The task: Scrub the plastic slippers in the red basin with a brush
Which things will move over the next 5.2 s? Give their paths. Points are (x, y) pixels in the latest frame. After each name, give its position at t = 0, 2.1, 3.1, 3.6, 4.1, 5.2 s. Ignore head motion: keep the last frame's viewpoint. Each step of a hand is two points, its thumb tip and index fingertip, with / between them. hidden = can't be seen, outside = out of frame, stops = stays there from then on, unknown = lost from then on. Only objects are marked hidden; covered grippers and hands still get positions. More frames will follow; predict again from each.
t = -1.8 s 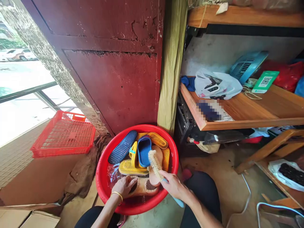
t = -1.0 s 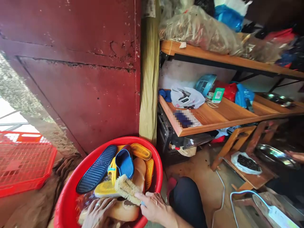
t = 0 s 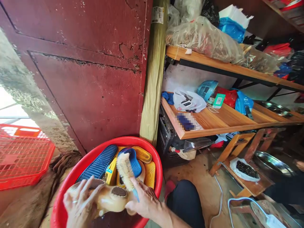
scrub brush with light blue handle: (128, 176) (122, 188) (128, 208) (138, 180) hidden (108, 184)
peach slipper with brown tread: (100, 195) (93, 198) (103, 197) (114, 178) (144, 158) (144, 158)
small yellow slipper with blue insole: (111, 171) (111, 171) (111, 171) (111, 171) (111, 171) (64, 213)
left hand: (91, 200)/(101, 187) (100, 193)/(95, 189) (96, 192)/(101, 187) (111, 173)/(117, 172) (122, 186)/(121, 179) (97, 214)/(107, 202)
right hand: (128, 209)/(130, 179) (131, 207)/(121, 194) outside/(125, 211) (138, 189)/(136, 177) unknown

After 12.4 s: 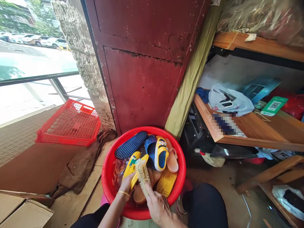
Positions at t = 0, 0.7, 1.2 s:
small yellow slipper with green dinosaur: (132, 167) (143, 164) (138, 165)
left hand: (138, 171)/(138, 175) (138, 170)/(137, 166) (137, 169)/(133, 165)

